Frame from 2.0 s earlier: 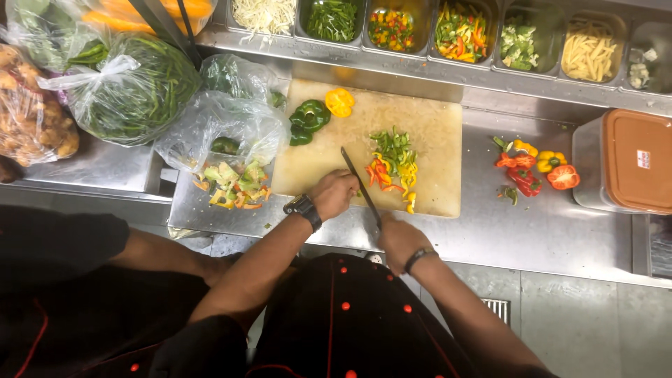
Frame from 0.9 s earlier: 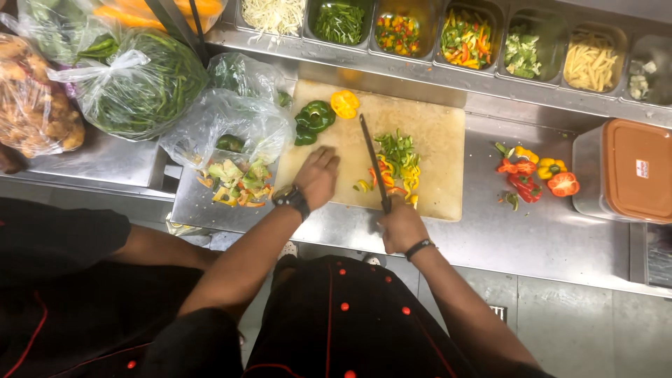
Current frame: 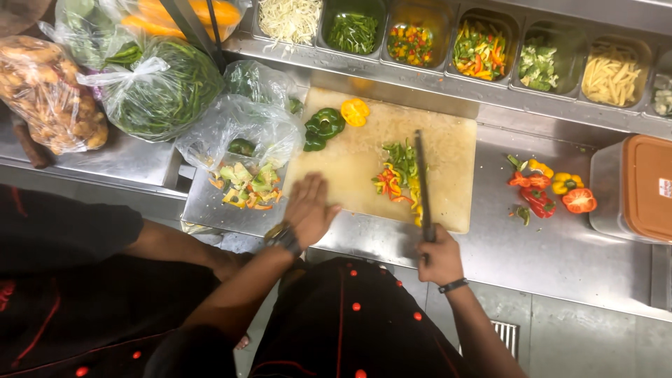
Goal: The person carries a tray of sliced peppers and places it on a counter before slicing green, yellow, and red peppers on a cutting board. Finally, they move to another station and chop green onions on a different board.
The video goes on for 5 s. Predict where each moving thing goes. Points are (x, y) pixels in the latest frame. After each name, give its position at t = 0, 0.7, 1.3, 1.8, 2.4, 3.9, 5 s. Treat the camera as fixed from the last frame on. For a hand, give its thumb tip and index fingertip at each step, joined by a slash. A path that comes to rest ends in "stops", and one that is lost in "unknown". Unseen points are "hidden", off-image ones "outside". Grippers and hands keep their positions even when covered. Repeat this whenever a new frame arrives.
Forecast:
kitchen knife: (423, 187) (480, 214) (476, 209) (462, 224) (433, 212) (383, 194) (365, 190)
yellow bell pepper piece: (355, 111) (355, 111) (355, 111) (367, 109) (344, 203) (363, 190) (360, 198)
left hand: (338, 205)/(323, 178) (323, 195)/(297, 175) (391, 265)/(398, 234) (369, 124)/(363, 94) (344, 211)/(352, 201) (358, 201)/(361, 183) (352, 210)/(363, 185)
right hand: (425, 258)/(418, 248) (452, 259)/(452, 246) (450, 261)/(448, 245) (443, 276)/(441, 257) (431, 278)/(422, 272) (402, 266)/(396, 235) (388, 245)/(388, 231)

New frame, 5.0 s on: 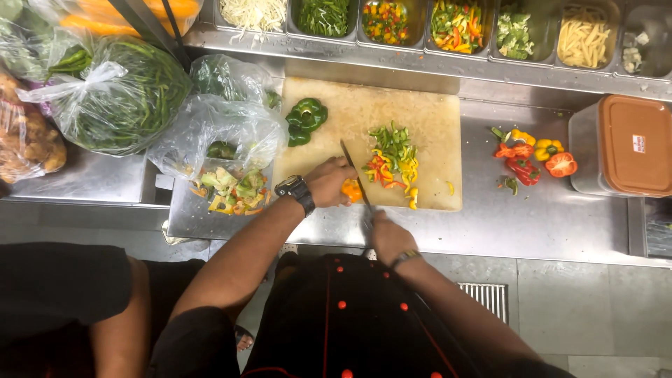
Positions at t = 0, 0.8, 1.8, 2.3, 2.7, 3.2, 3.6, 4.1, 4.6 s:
kitchen knife: (358, 183) (360, 187) (370, 161) (355, 179) (356, 175) (372, 158) (351, 176) (354, 185) (352, 177)
left hand: (347, 204)/(355, 178) (350, 204)/(353, 181) (351, 194)/(353, 179) (350, 197)/(353, 180) (352, 197)/(352, 183) (352, 196)/(351, 182) (351, 194)/(351, 185) stops
right hand: (386, 237)/(384, 223) (387, 246)/(384, 223) (381, 220)/(386, 202) (384, 233)/(382, 214) (382, 235)/(380, 217) (388, 226)/(391, 205) (385, 249)/(378, 216) (384, 245)/(381, 218) (386, 242)/(381, 214)

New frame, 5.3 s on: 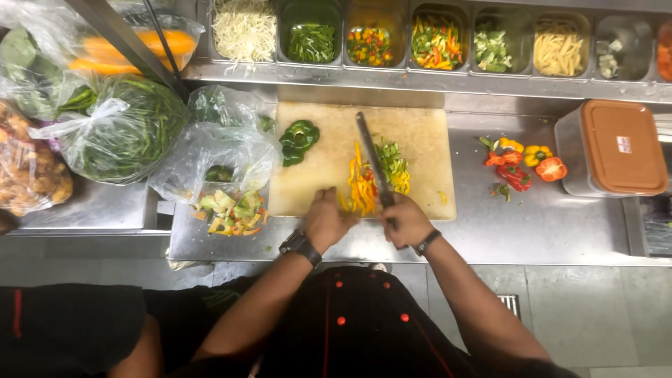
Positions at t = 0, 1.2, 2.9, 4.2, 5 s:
kitchen knife: (375, 164) (434, 212) (381, 223) (356, 194) (348, 197)
curved green bell pepper piece: (292, 155) (292, 155) (292, 155) (344, 206) (340, 212)
left hand: (352, 212)/(337, 187) (324, 156)/(304, 124) (298, 198)/(283, 183) (340, 216)/(346, 193) (335, 213)/(342, 196)
right hand: (386, 225)/(382, 225) (416, 265)/(410, 259) (413, 258)/(389, 252) (386, 262)/(375, 253) (382, 261)/(376, 235)

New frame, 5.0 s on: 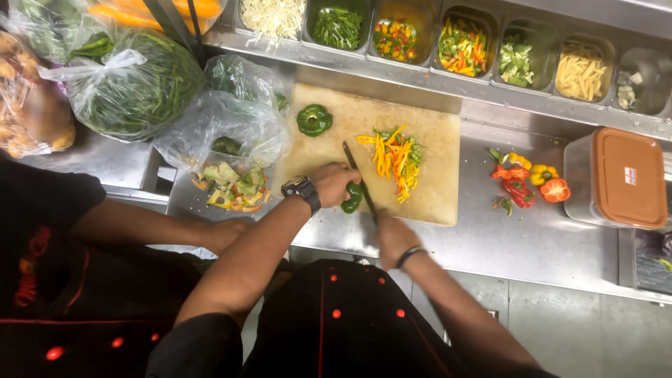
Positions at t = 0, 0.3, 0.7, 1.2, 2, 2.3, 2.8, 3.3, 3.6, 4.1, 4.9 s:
kitchen knife: (361, 184) (357, 185) (362, 186) (379, 166) (366, 193) (367, 205) (357, 186) (361, 197) (359, 193) (350, 183) (357, 175)
left hand: (346, 198)/(355, 182) (347, 201)/(355, 183) (347, 198)/(353, 182) (348, 185)/(351, 172) (344, 180)/(351, 173) (347, 185)/(351, 178) (345, 185)/(347, 179) (344, 182)/(345, 182) (341, 181)/(344, 181) (341, 180)/(343, 181) (346, 194)/(350, 178)
right hand: (386, 252)/(383, 226) (377, 244)/(378, 224) (384, 266)/(381, 227) (394, 235)/(393, 216) (389, 245)/(387, 227) (391, 247)/(391, 233) (379, 242)/(378, 219) (387, 260)/(382, 228) (386, 259)/(381, 225) (370, 241)/(370, 217) (381, 240)/(378, 212)

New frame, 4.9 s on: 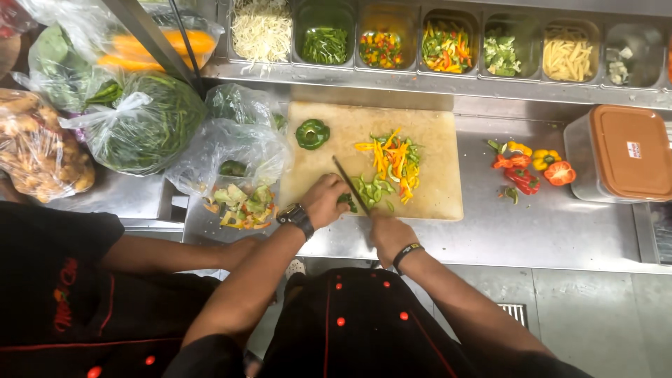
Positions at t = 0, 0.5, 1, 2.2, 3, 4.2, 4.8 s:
kitchen knife: (353, 189) (353, 197) (349, 193) (354, 193) (356, 207) (345, 201) (361, 187)
left hand: (346, 208)/(347, 193) (345, 207)/(343, 195) (345, 205)/(343, 196) (345, 207)/(347, 196) (345, 210)/(345, 200) (340, 207)/(340, 205) (343, 209)/(346, 204)
right hand: (385, 250)/(378, 222) (386, 270)/(375, 226) (371, 255)/(371, 217) (391, 267)/(379, 228) (389, 270)/(380, 225) (376, 263)/(369, 229) (375, 244)/(376, 220)

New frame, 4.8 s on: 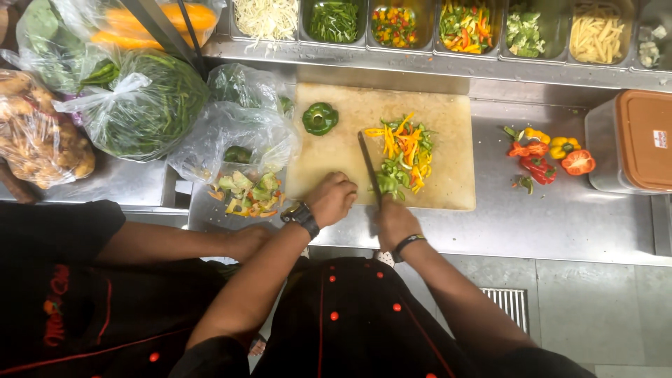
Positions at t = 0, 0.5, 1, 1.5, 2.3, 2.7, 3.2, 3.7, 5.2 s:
kitchen knife: (371, 172) (348, 179) (373, 156) (449, 185) (389, 208) (377, 191) (366, 199) (352, 184) (368, 179)
green bell pepper ring: (320, 118) (320, 118) (320, 118) (320, 118) (324, 121) (357, 186) (354, 186) (352, 185) (367, 190)
left hand: (351, 195)/(354, 190) (345, 192)/(348, 193) (355, 198)/(352, 176) (412, 202)/(385, 159) (336, 137)/(312, 105) (359, 208)/(349, 165) (355, 204)/(349, 175) (351, 203)/(346, 174) (366, 201)/(366, 183)
right hand: (382, 231)/(385, 207) (379, 247)/(374, 212) (392, 223)/(394, 190) (442, 230)/(435, 222) (432, 266)/(421, 260) (409, 253)/(404, 242) (398, 247)/(397, 231) (378, 233)/(377, 220) (393, 239)/(392, 222)

